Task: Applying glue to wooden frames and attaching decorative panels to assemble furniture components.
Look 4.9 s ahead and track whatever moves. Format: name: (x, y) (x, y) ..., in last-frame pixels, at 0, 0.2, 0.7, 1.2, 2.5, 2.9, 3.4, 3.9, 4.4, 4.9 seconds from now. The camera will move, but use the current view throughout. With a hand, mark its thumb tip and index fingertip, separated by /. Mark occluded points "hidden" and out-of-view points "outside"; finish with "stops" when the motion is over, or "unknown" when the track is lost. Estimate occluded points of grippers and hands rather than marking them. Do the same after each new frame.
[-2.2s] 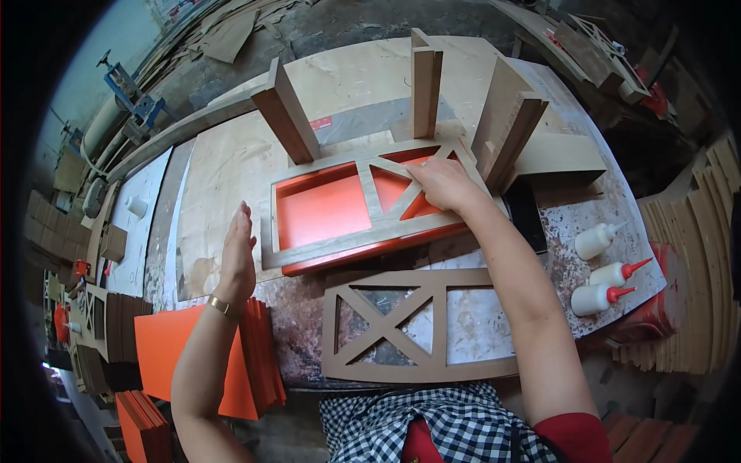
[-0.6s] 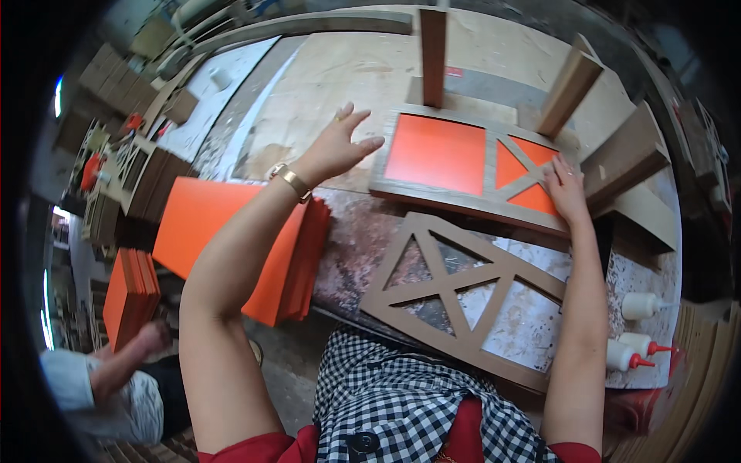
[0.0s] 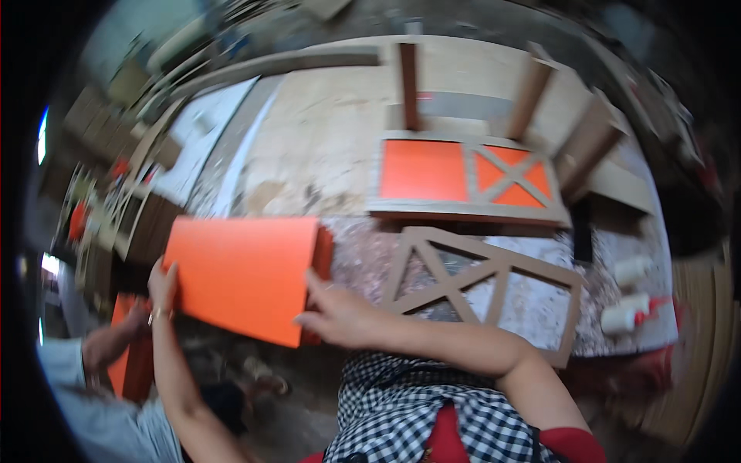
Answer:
orange rectangular panel: (241, 275) (227, 279) (228, 273) (243, 290) (448, 174) (454, 180) (451, 180) (448, 171) stops
left hand: (165, 268)/(158, 262) (163, 262)/(154, 255) (167, 254)/(165, 269) (148, 263)/(150, 285) (339, 184)/(326, 177) (361, 177)/(350, 166) (380, 180)/(362, 166) (434, 214)/(435, 208) (461, 211)/(456, 189) (460, 208)/(460, 181)
right hand: (299, 321)/(302, 280) (284, 326)/(292, 280) (296, 309)/(290, 287) (310, 299)/(298, 282) (517, 186)/(526, 168) (492, 226)/(501, 188) (497, 231)/(498, 189) (500, 220)/(499, 186) (519, 185)/(519, 169) (530, 187)/(529, 171)

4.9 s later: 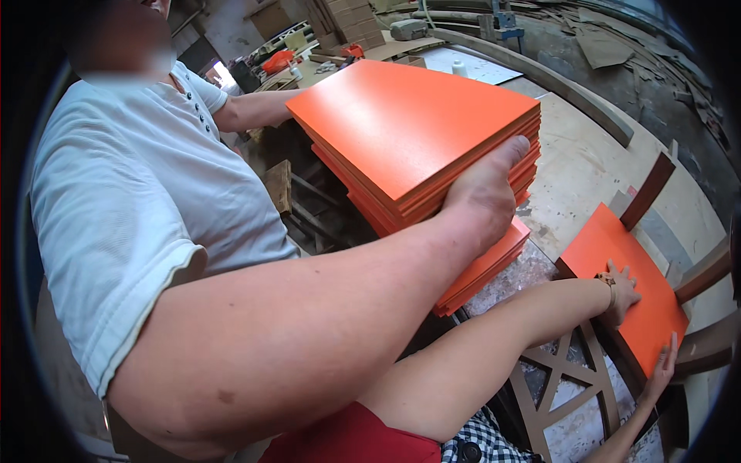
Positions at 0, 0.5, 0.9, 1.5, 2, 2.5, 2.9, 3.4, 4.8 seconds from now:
white glue bottle with red nozzle: outside outside outside hidden hidden hidden hidden (632, 411) (634, 338)
right hand: (659, 352)/(667, 340) outside outside (636, 426)/(643, 403) (636, 443)/(639, 416) (654, 415)/(659, 389) (647, 386)/(651, 358) (623, 443)/(632, 410) (602, 344)/(631, 351)

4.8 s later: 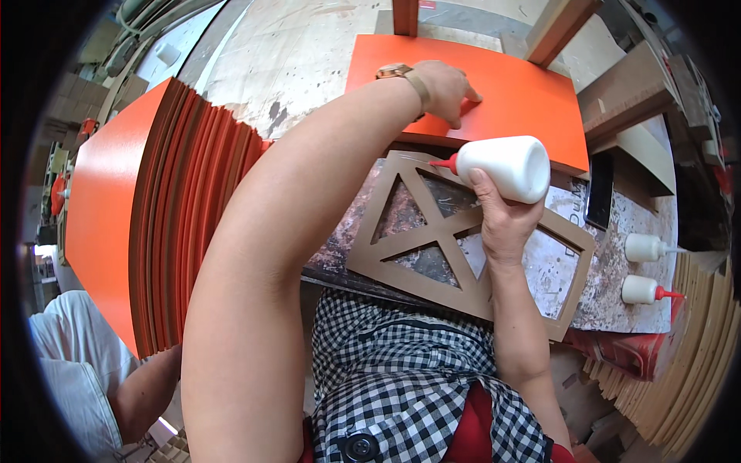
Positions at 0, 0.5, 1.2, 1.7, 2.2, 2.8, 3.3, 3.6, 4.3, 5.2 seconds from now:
white glue bottle with red nozzle: (500, 168) (601, 237) (630, 287) (642, 312) (615, 357) (588, 341) (532, 309) (451, 278) (441, 151) (538, 281)
left hand: (454, 123)/(473, 100) (439, 116)/(466, 94) (427, 116)/(457, 94) (426, 112)/(457, 90) (426, 105)/(457, 86) (445, 113)/(465, 89) (450, 112)/(467, 96) (463, 119)/(479, 99) (459, 121)/(468, 96) (451, 118)/(466, 89)
right hand: (472, 177)/(519, 156) (567, 227)/(594, 217) unknown

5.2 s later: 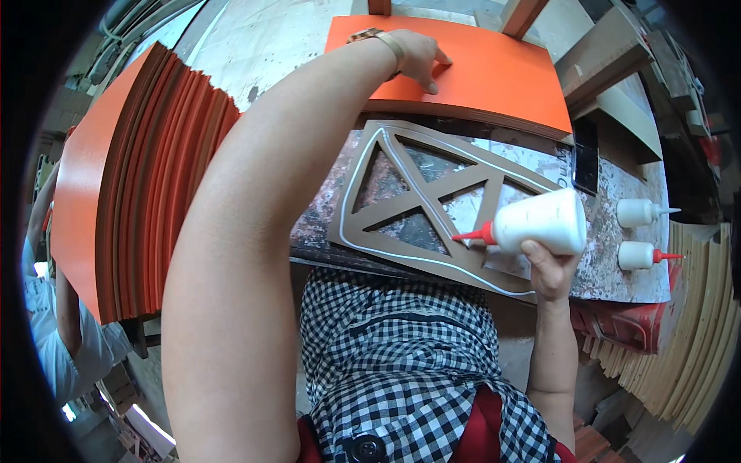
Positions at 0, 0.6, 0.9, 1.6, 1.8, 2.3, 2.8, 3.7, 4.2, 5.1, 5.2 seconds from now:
wooden frame with X lattice: (475, 214) (475, 214) (475, 214) (475, 214) (475, 214) (475, 214) (461, 203) (642, 65) (439, 28) (447, 62) (446, 63)
white glue bottle with red nozzle: (537, 225) (576, 193) (571, 152) (410, 173) (481, 179) (620, 253) stops
left hand: (431, 90)/(445, 63) (420, 89)/(442, 62) (420, 91)/(441, 63) (433, 91)/(445, 63) (423, 92)/(442, 63) (487, 133)/(515, 109) (500, 291)/(508, 276) (715, 280)/(733, 255) (250, 91)/(186, 69) (354, 53)/(325, 50) (355, 54)/(327, 50)
right hand: (521, 246)/(546, 206) (562, 211)/(581, 181) (565, 165)/(579, 148) (401, 192)/(420, 158) (479, 182)/(472, 164) (621, 253)/(606, 231) (608, 264)/(596, 246) (605, 134)/(584, 90) (524, 55)/(508, 30) (517, 82)/(514, 68) (518, 83)/(516, 68)

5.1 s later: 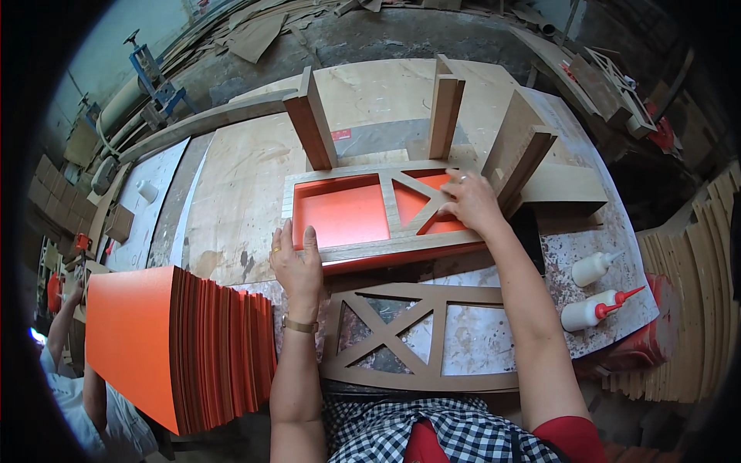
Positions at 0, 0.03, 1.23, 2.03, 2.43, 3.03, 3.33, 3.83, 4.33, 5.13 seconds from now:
wooden frame with X lattice: (388, 208) (388, 210) (392, 214) (387, 215) (396, 211) (392, 217) (395, 217) (342, 257) stops
orange rectangular panel: (130, 338) (130, 338) (130, 338) (130, 338) (130, 338) (130, 338) (130, 338) (130, 338) (170, 296) (146, 320)
left hand: (311, 231)/(291, 225) (312, 231)/(292, 225) (322, 244)/(298, 231) (383, 258)/(384, 230) (329, 226)/(319, 207) (305, 243)/(294, 228) (310, 243)/(296, 227) (381, 381)/(386, 368) (88, 346)/(91, 348) (69, 333)/(76, 328)
right hand: (449, 206)/(445, 193) (450, 207)/(447, 192) (450, 185)/(457, 190) (484, 240)/(479, 230) (489, 240)/(486, 228) (374, 214)/(382, 210) (378, 197)/(388, 200) (424, 209)/(414, 229) (188, 387)/(187, 328) (180, 389)/(186, 330)

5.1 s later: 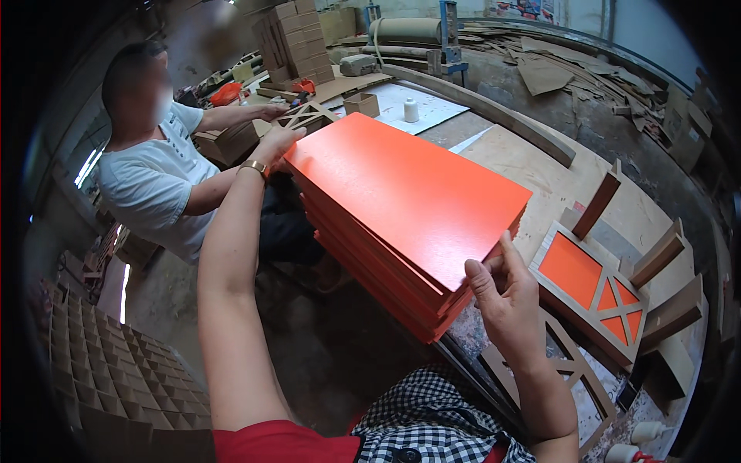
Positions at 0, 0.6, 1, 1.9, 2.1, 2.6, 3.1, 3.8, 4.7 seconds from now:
white glue bottle with red nozzle: (621, 455) (621, 455) (621, 455) (621, 455) (621, 455) (621, 455) (621, 455) (616, 456) (583, 326)
orange rectangular panel: (408, 191) (561, 255) (582, 291) stops
left hand: (299, 116)/(308, 122) (502, 254)/(503, 219) (529, 256)/(519, 242) (524, 261)/(518, 249) (531, 262)/(526, 251) (590, 294)/(581, 265) (587, 292)/(578, 264) (579, 295)/(573, 261) (588, 304)/(582, 265)
right hand: (471, 266)/(495, 237) (642, 336)/(639, 328) (639, 339)/(634, 345) (601, 323)/(619, 316) (601, 326)/(620, 319) (605, 324)/(623, 318) (629, 424)/(618, 424) outside/(620, 446) (570, 324)/(592, 327)

